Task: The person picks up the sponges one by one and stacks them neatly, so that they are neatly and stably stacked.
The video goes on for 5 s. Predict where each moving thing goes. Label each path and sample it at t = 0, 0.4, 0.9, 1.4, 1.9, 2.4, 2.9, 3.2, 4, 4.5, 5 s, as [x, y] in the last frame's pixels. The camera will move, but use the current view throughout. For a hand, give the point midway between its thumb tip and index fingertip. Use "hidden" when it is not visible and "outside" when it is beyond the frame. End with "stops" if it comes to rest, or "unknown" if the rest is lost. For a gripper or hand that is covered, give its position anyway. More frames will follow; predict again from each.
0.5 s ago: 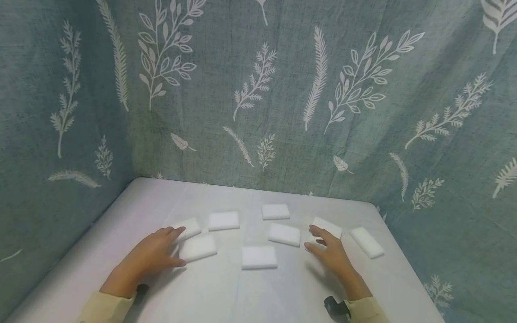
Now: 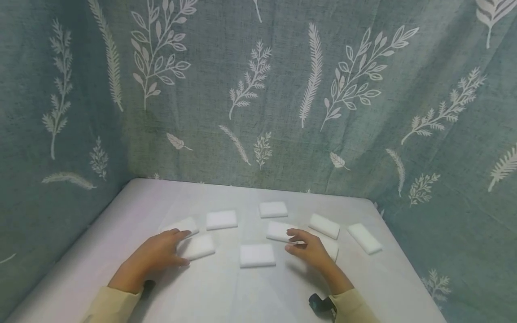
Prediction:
white rectangular sponge: [195, 247] [197, 246] [206, 242] [219, 239] [234, 239] [246, 242] [253, 246] [254, 248] stops
left hand: [184, 248] [184, 247] [192, 242] [207, 240] [222, 239] [232, 242] [239, 247] stops
right hand: [280, 238] [269, 247] [264, 251] stops

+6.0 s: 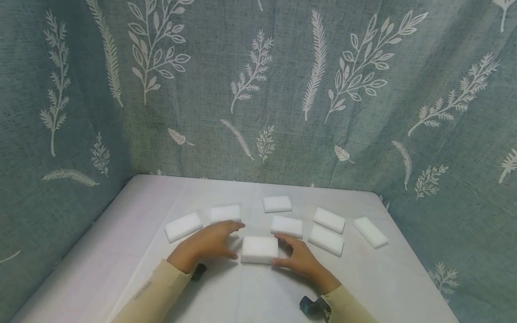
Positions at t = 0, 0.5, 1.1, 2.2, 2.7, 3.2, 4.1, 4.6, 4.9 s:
white rectangular sponge: [183, 226] [184, 226] [185, 225] [198, 224] [218, 227] [230, 232] [249, 236] [256, 239] [259, 242]
left hand: [235, 240] [204, 222] [176, 225] [184, 226] [203, 227] [217, 232] [234, 237] [243, 240] [245, 242]

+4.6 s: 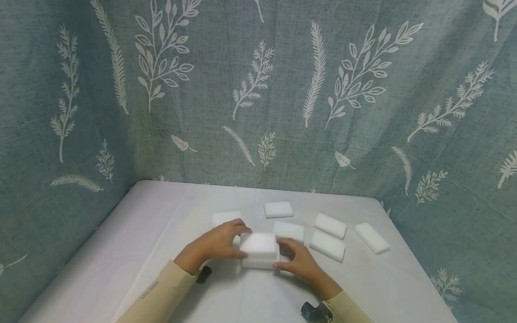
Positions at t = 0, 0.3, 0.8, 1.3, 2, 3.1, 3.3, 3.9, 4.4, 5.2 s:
left hand: [244, 244] [247, 247] [248, 248] [248, 249] [247, 247] [230, 235] [225, 229] [216, 219] stops

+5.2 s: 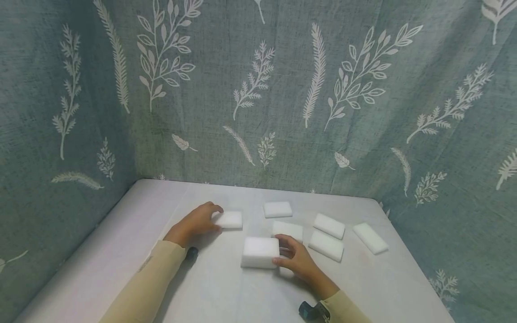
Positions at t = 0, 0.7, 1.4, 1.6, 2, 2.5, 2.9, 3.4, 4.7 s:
white rectangular sponge: [227, 220] [231, 223] [239, 228] [244, 232] [252, 236] [260, 239] [262, 240] stops
left hand: [216, 220] [219, 223] [227, 230] [232, 234] [239, 238] [248, 241] stops

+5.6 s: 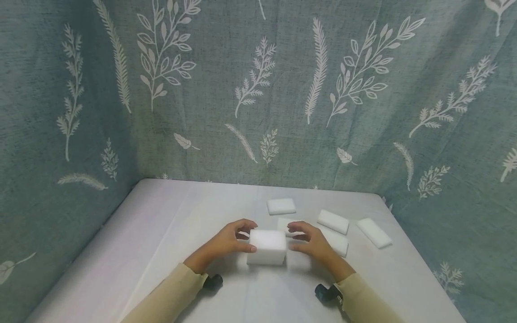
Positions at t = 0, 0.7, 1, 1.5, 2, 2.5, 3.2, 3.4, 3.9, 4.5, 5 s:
white rectangular sponge: [289, 226] [289, 226] [291, 228] [292, 224] [293, 217] [287, 222] [276, 231] [273, 232] [269, 233] stops
right hand: [282, 233] [286, 228] [287, 229] [289, 224] [290, 219] [283, 224] [273, 233] [270, 234] [266, 235] stops

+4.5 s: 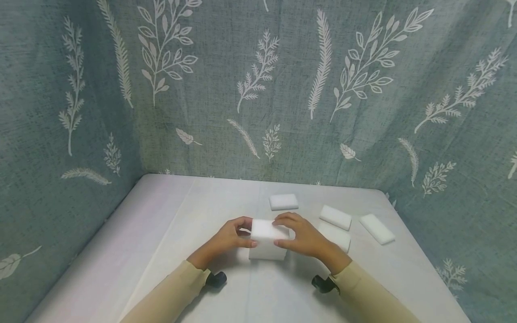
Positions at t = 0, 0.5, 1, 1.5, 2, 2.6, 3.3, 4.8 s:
right hand: [267, 232] [267, 233] [267, 234] [267, 234] [280, 231] [305, 231] [320, 232] [320, 231]

